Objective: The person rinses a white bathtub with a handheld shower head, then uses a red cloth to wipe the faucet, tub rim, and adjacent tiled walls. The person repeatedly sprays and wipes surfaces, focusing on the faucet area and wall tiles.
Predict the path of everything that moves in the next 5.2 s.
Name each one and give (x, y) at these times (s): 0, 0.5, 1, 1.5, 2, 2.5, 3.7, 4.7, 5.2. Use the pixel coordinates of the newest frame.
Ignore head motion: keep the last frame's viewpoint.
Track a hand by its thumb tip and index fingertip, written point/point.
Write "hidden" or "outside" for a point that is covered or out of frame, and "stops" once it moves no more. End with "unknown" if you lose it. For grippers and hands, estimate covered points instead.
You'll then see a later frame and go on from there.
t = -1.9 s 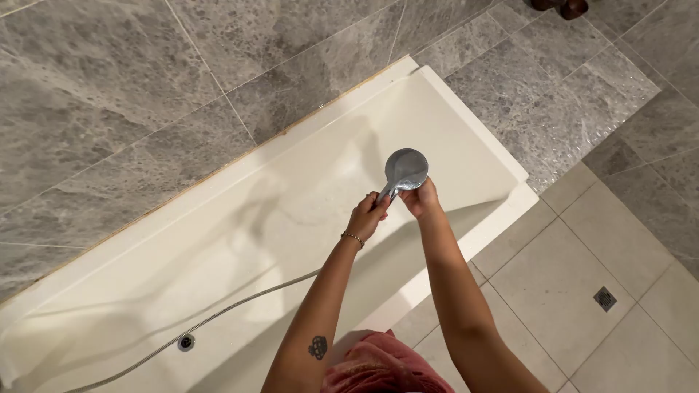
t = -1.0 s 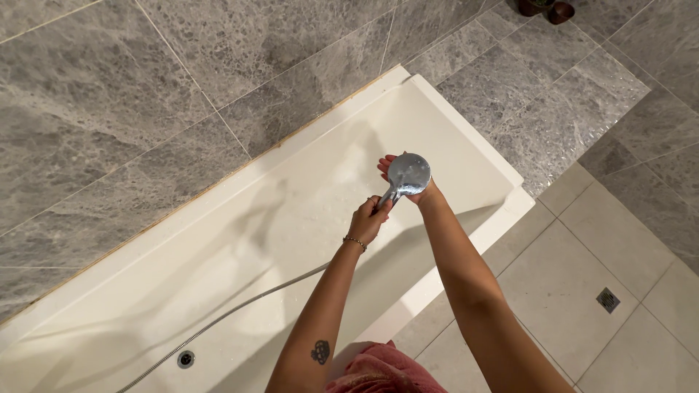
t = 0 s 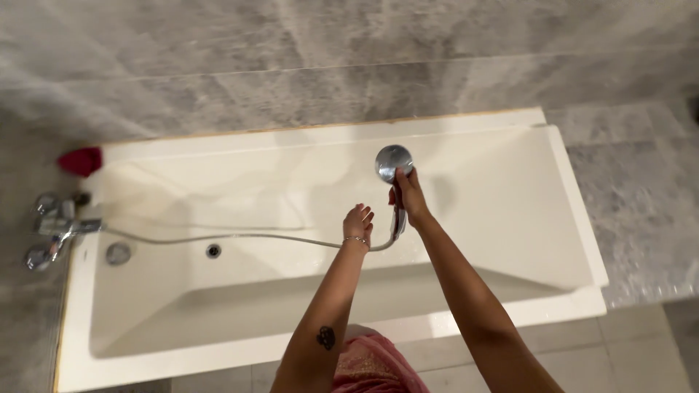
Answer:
chrome handheld shower head: (393, 164) (311, 209) (224, 226) (139, 248) (58, 258) outside (98, 255) (152, 218) (163, 224)
left hand: (357, 205)/(363, 204) (279, 206)/(290, 193) (223, 225)/(231, 211) (158, 242)/(170, 225) (127, 274)/(132, 259) (111, 297)/(117, 282) (91, 255)/(105, 235) (153, 229)/(165, 209) (194, 247)/(201, 232)
right hand: (400, 168)/(397, 171) (317, 204)/(316, 209) (225, 220)/(231, 223) (135, 241)/(148, 243) (55, 252)/(79, 255) outside/(19, 267) (94, 247)/(118, 253) (150, 215)/(171, 221) (163, 219)/(182, 228)

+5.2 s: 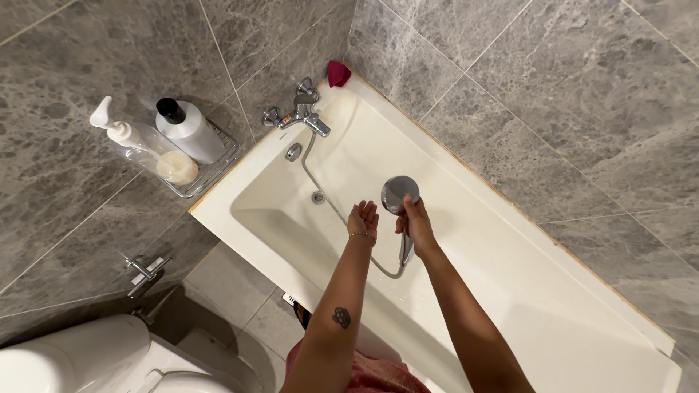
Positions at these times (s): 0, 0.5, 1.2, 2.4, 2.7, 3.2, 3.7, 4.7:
chrome handheld shower head: (400, 194) (391, 208) (344, 197) (395, 216) (360, 160) (337, 140) (351, 153) (407, 224)
left hand: (355, 207)/(365, 202) (357, 197)/(369, 191) (311, 234)/(315, 233) (309, 105)/(303, 100) (309, 101)/(302, 93) (309, 102)/(301, 96) (313, 99)/(304, 94) (392, 228)/(389, 225)
right hand: (409, 194)/(403, 207) (400, 205)/(394, 216) (351, 192)/(349, 205) (398, 217)/(391, 221) (364, 162)/(357, 167) (340, 141)/(336, 150) (356, 151)/(349, 161) (411, 224)/(410, 231)

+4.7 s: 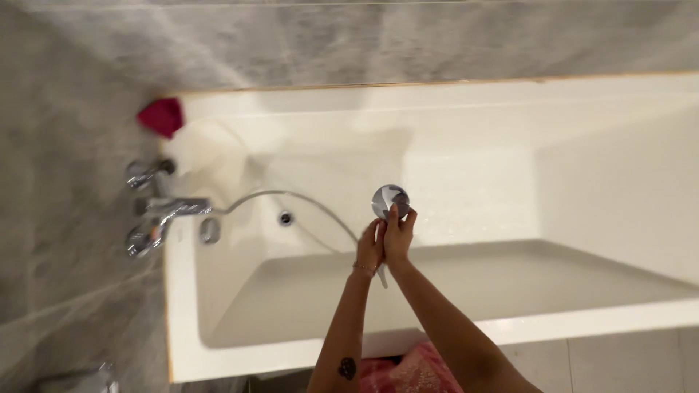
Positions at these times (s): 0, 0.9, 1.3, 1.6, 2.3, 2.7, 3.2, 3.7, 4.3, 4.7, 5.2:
chrome handheld shower head: (390, 203) (528, 221) (519, 215) (513, 211) (523, 219) (507, 198) (524, 227) (517, 238) (552, 256) (538, 252) (560, 223)
left hand: (379, 221)/(375, 214) (513, 224)/(501, 244) (508, 217)/(497, 231) (501, 212)/(491, 224) (510, 220)/(494, 235) (499, 204)/(492, 214) (509, 224)/(498, 240) (506, 234)/(482, 255) (538, 247)/(512, 261) (525, 246)/(502, 259) (549, 231)/(533, 229)
right hand: (394, 206)/(398, 209) (539, 192)/(528, 184) (540, 189)/(529, 176) (553, 187)/(540, 176) (561, 191)/(549, 179) (549, 197)/(539, 187) (547, 202)/(536, 190) (519, 237)/(512, 227) (542, 262)/(534, 245) (548, 251)/(541, 234) (604, 197)/(604, 181)

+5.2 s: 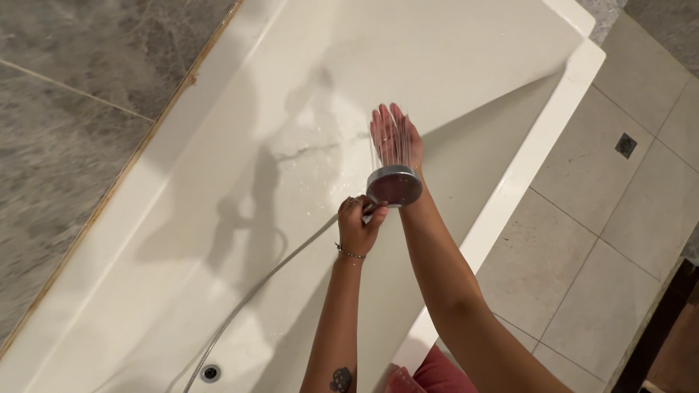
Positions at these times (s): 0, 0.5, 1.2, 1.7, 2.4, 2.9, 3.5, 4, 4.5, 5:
chrome handheld shower head: (393, 186) (370, 160) (301, 166) (253, 212) (270, 276) (212, 299) (193, 373) outside (291, 366) outside
left hand: (389, 207)/(380, 207) (368, 187)/(366, 191) (305, 249)/(305, 245) (282, 283)/(289, 272) (260, 274)/(257, 254) (236, 293)/(234, 275) (284, 363)/(284, 346) outside/(309, 382) (293, 390)/(306, 392) outside
right hand: (408, 117)/(394, 105) (396, 147)/(367, 146) (303, 161)/(304, 163) (248, 209)/(251, 198) (261, 274)/(275, 267) (197, 300)/(205, 274) (174, 385)/(189, 354) outside (281, 376)/(291, 353) outside

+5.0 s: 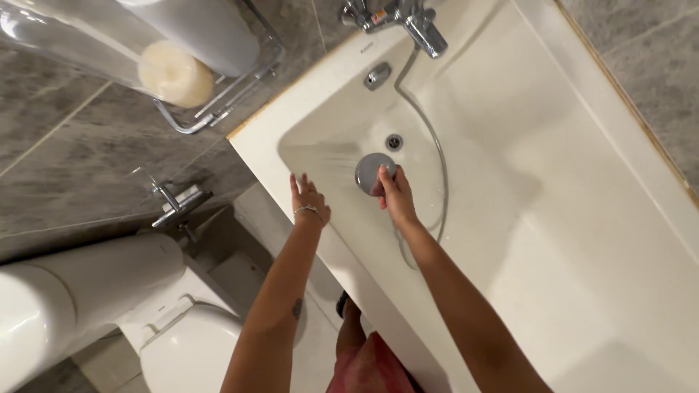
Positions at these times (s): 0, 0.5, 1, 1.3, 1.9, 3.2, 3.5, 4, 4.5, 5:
chrome handheld shower head: (376, 175) (360, 154) (385, 132) (391, 170) (466, 259) outside outside outside outside (643, 388)
left hand: (327, 206)/(317, 193) (317, 150)/(315, 144) (329, 117)/(342, 111) (342, 160)/(351, 161) (374, 227)/(380, 232) outside outside outside (593, 387)/(565, 365) (564, 352)/(543, 327)
right hand: (384, 165)/(381, 176) (356, 151)/(361, 155) (383, 129)/(386, 136) (389, 165)/(395, 174) (468, 254)/(474, 263) outside outside outside/(631, 383) outside outside/(648, 390)

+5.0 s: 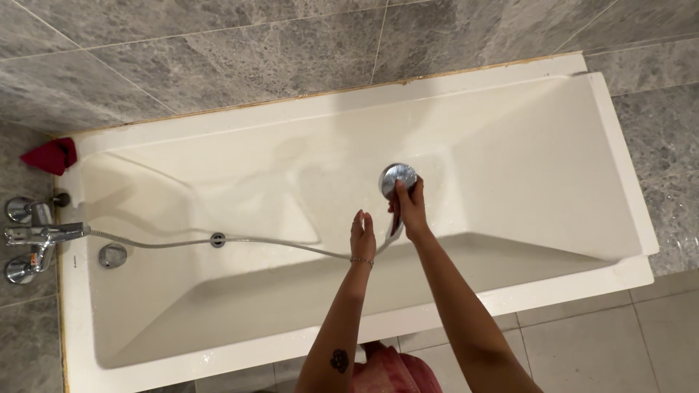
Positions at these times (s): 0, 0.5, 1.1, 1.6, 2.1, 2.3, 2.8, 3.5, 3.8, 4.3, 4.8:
chrome handheld shower head: (399, 181) (367, 166) (347, 163) (359, 163) (355, 165) (370, 173) (407, 178) (417, 180) (420, 182) (411, 166) (430, 132)
left hand: (368, 213)/(360, 209) (330, 171)/(334, 171) (319, 159)/(331, 155) (337, 161)/(350, 164) (350, 190)/(361, 209) (359, 197)/(367, 220) (390, 195)/(383, 226) (398, 195)/(388, 225) (401, 197)/(390, 226) (392, 181)/(384, 216) (408, 145)/(394, 184)
right hand: (404, 177)/(408, 176) (367, 163)/(374, 162) (347, 155)/(355, 159) (358, 163)/(368, 169) (398, 159)/(378, 161) (396, 145)/(373, 146) (411, 139)/(393, 141) (423, 139)/(414, 142) (424, 139)/(412, 142) (434, 164)/(423, 161) (441, 184)/(430, 183)

